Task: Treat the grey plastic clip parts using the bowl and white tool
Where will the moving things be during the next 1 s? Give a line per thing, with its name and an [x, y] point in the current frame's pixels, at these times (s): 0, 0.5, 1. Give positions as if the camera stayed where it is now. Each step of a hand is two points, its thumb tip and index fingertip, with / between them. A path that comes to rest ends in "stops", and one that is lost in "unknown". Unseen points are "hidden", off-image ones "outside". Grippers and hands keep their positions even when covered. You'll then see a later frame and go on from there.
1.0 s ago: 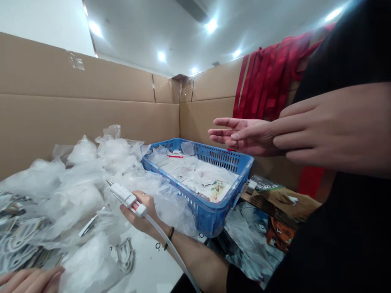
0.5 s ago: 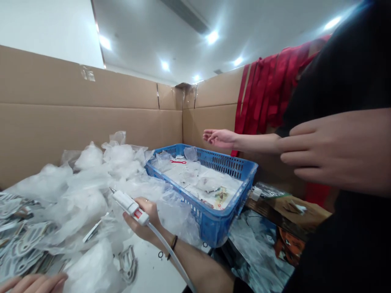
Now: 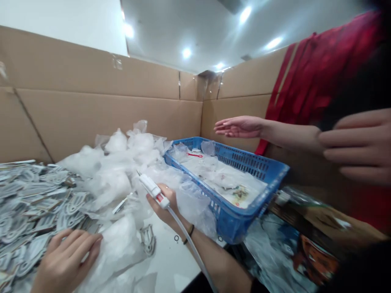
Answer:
plastic bag of white material: [119, 244] [124, 247] [127, 237]
left hand: [95, 241]/[98, 244] [103, 263]/[111, 244] [106, 266]/[128, 240]

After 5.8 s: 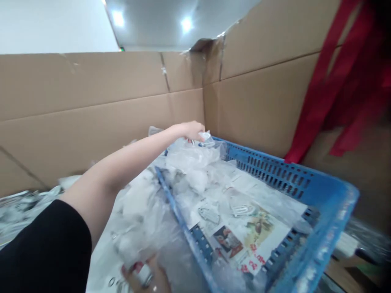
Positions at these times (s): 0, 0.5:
left hand: [202, 141]/[201, 137] [32, 254]/[49, 227]

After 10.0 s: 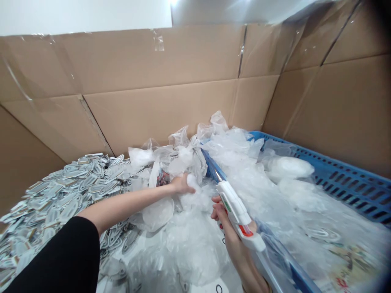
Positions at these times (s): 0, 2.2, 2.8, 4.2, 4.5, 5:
white glue gun with red label: [238, 213] [234, 215] [227, 211] [221, 215] stops
crumpled clear plastic bag: [183, 248] [183, 248] [183, 247] [183, 262] [183, 262] [197, 251]
right hand: [215, 204]/[215, 198] [211, 206]/[211, 204] [207, 208]/[207, 204] [203, 213]/[204, 207] [200, 216]/[201, 212] [202, 212]/[203, 208]

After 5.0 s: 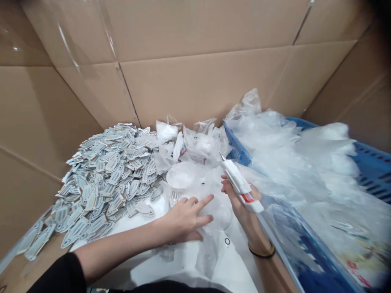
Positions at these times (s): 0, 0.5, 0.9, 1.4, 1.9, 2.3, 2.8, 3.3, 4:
white glue gun with red label: [241, 185] [251, 181] [249, 182] [248, 182] [243, 184] [244, 184] [239, 186] [241, 184] [241, 182]
grey pointed plastic clip part: hidden [204, 217] [205, 220] [199, 232] [195, 228] stops
crumpled clear plastic bag: [214, 210] [219, 187] [212, 187] stops
left hand: [201, 239]/[209, 219] [220, 180]/[228, 177] [202, 217]/[210, 208] [196, 241]/[196, 223] [174, 218]/[171, 210] [214, 224]/[217, 204] [176, 193]/[180, 192] [183, 183]/[185, 180] [195, 216]/[199, 215]
right hand: [224, 181]/[223, 179] [233, 176]/[230, 176] [231, 175]/[228, 176] [230, 177]/[228, 176] [226, 180]/[225, 178] [226, 180]/[225, 178] [222, 181]/[221, 179] [225, 181]/[224, 179] [226, 179]/[225, 179]

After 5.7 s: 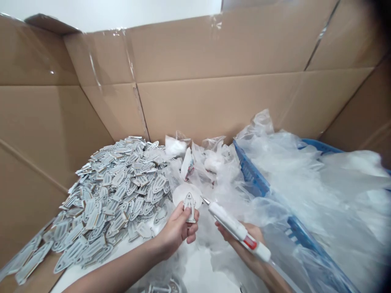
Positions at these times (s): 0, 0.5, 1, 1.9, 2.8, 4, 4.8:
white glue gun with red label: [236, 229] [231, 233] [236, 237] [229, 235] [230, 228] stops
grey pointed plastic clip part: [190, 208] [194, 200] [193, 205] [191, 201] [191, 199] [190, 203] [184, 201]
left hand: [193, 206]/[191, 212] [197, 203]/[202, 204] [196, 200]/[195, 212] [194, 198]/[195, 210] [198, 204]/[198, 202] [191, 204]/[190, 205] [188, 195]/[189, 192]
right hand: [217, 228]/[222, 240] [214, 232]/[225, 249] [219, 231]/[232, 257] [217, 231]/[230, 252] [216, 223]/[220, 236] [221, 221]/[219, 227] [219, 220]/[218, 228]

